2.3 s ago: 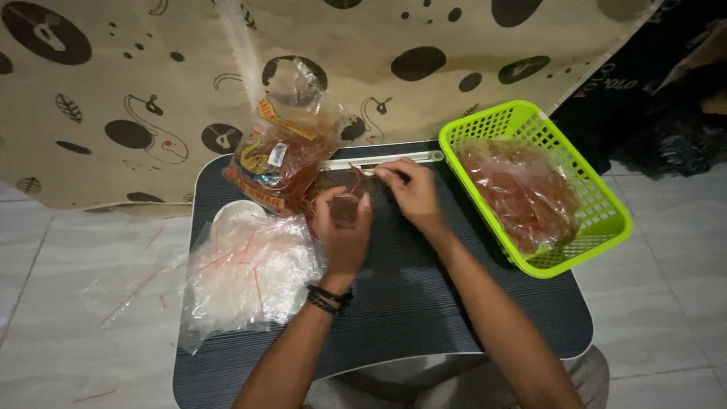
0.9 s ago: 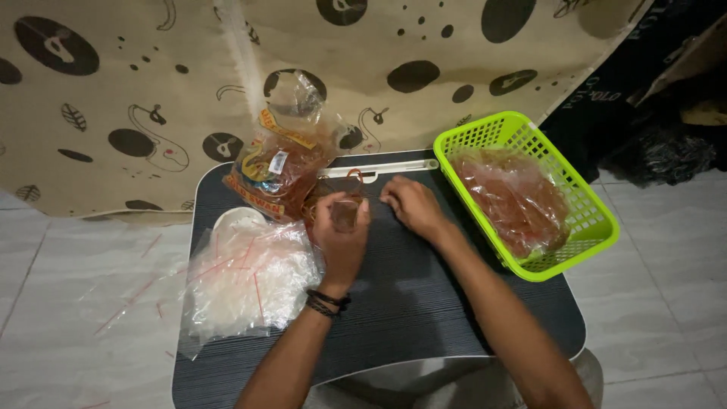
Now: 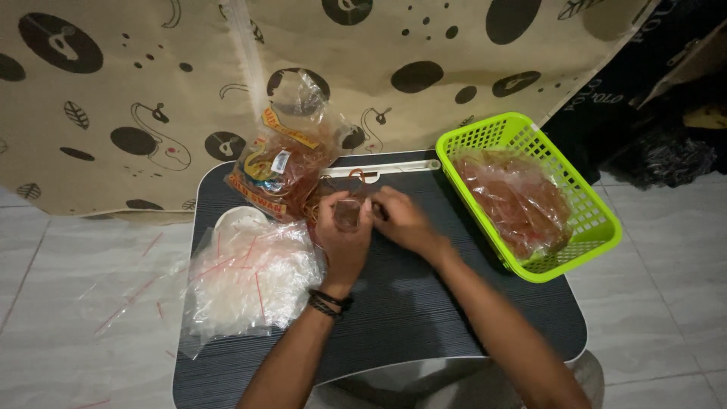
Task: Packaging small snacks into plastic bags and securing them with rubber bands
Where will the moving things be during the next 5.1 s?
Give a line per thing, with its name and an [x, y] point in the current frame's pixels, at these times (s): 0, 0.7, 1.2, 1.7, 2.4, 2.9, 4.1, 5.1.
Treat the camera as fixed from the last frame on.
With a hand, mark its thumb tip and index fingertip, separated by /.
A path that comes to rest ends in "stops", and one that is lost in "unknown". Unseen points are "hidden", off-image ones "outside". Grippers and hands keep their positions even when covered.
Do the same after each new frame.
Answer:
right hand: [367, 221]/[369, 211] [403, 212]/[402, 208] [416, 298]/[411, 274] [418, 289]/[414, 260] [387, 227]/[387, 231] [419, 278]/[420, 276] [413, 230]/[414, 229] [376, 207]/[372, 211]

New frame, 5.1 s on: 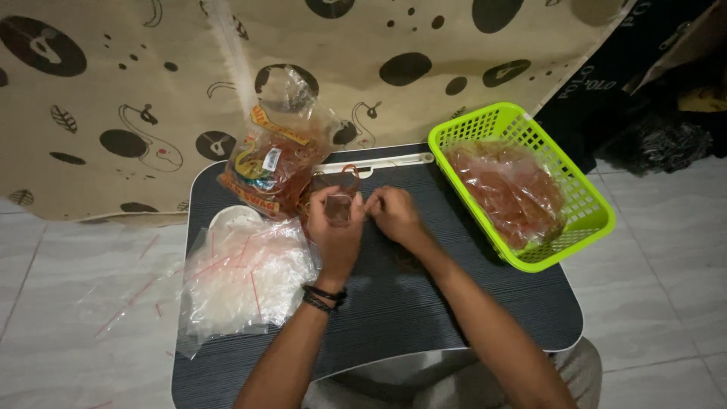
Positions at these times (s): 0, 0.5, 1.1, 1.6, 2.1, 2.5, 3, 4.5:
right hand: [371, 203]/[367, 207] [383, 194]/[385, 183] [424, 226]/[433, 231] [366, 207]/[364, 204] [383, 194]/[386, 190] [415, 253]/[413, 249] [393, 214]/[394, 204] [417, 234]/[416, 233]

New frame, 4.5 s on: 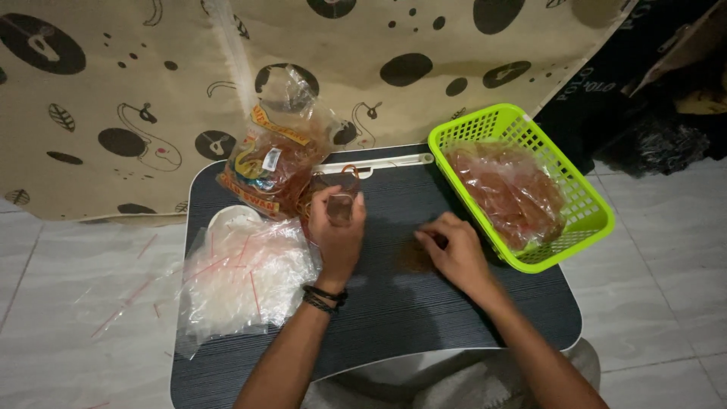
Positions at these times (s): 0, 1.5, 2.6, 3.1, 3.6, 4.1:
right hand: [417, 234]/[417, 233] [416, 252]/[420, 252] [374, 193]/[377, 191] [429, 246]/[427, 248] [365, 207]/[364, 204] [374, 193]/[377, 192]

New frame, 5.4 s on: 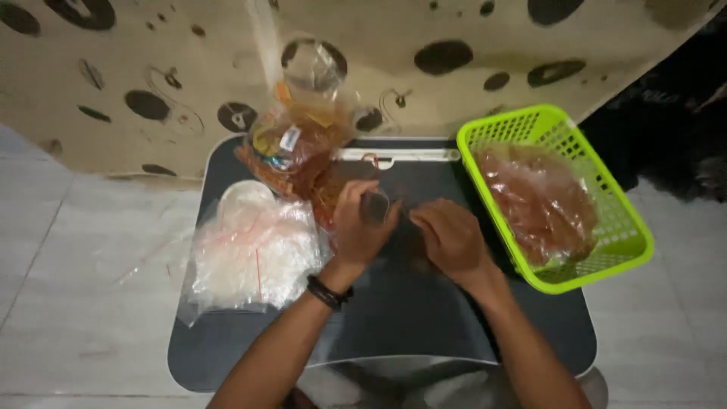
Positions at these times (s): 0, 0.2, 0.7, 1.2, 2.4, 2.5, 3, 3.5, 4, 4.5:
small clear zip bag: [374, 208] [384, 215] [393, 222] [391, 218] [378, 212] [381, 213] [388, 214] [395, 219] [375, 213] [392, 219]
left hand: [400, 204]/[375, 185] [407, 220]/[388, 194] [400, 219]/[396, 209] [397, 220]/[395, 195] [397, 202]/[380, 187] [401, 210]/[390, 193] [398, 215]/[393, 196] [409, 230]/[406, 206] [396, 206]/[379, 190] [405, 222]/[400, 203]
right hand: [411, 217]/[410, 214] [407, 220]/[395, 217] [390, 240]/[383, 234] [394, 260]/[386, 235] [397, 236]/[403, 217] [395, 230]/[396, 221] [399, 248]/[393, 220] [386, 250]/[383, 227] [392, 256]/[394, 214] [391, 246]/[391, 221]

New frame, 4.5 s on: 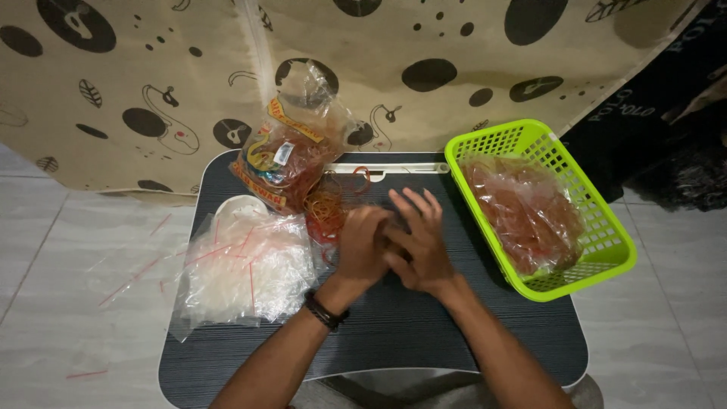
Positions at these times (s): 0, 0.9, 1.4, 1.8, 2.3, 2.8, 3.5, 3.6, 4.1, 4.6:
small clear zip bag: [383, 229] [369, 223] [366, 222] [372, 223] [384, 232] [399, 238] [369, 225] [366, 222] [365, 221] [392, 236]
small bunch of brown rubber bands: hidden [421, 276] [416, 268] [421, 250] [414, 237] hidden hidden hidden hidden hidden
left hand: [397, 233]/[391, 214] [392, 216]/[373, 205] [384, 214]/[369, 204] [391, 217]/[376, 205] [404, 232]/[390, 213] [405, 248]/[405, 225] [393, 217]/[371, 203] [389, 214]/[369, 201] [388, 212]/[368, 199] [404, 241]/[398, 223]
right hand: [382, 256]/[382, 232] [403, 235]/[403, 214] [402, 252]/[404, 254] [428, 231]/[430, 229] [428, 242]/[430, 243] [398, 254]/[398, 240] [400, 247]/[405, 242] [402, 240]/[403, 242] [411, 231]/[407, 226] [399, 263]/[388, 244]

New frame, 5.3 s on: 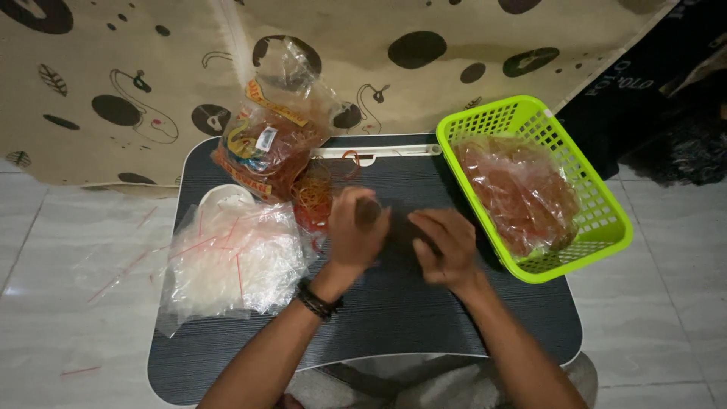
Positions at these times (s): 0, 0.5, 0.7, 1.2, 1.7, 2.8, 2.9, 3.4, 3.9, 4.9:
small clear zip bag: [367, 212] [354, 206] [354, 206] [354, 204] [378, 215] [363, 210] [366, 213] [350, 205] [351, 206] [388, 225]
left hand: [388, 208]/[371, 193] [374, 201]/[354, 182] [374, 199]/[355, 181] [375, 199]/[356, 182] [387, 223]/[381, 195] [385, 206]/[366, 189] [388, 206]/[370, 190] [370, 197]/[353, 184] [372, 196]/[354, 184] [393, 236]/[395, 209]
right hand: [417, 239]/[410, 215] [391, 241]/[390, 232] [392, 229]/[396, 229] [404, 216]/[402, 214] [391, 240]/[388, 225] [407, 242]/[409, 200] [402, 242]/[401, 201] [394, 220]/[395, 193] [398, 213]/[399, 213] [382, 258]/[378, 242]

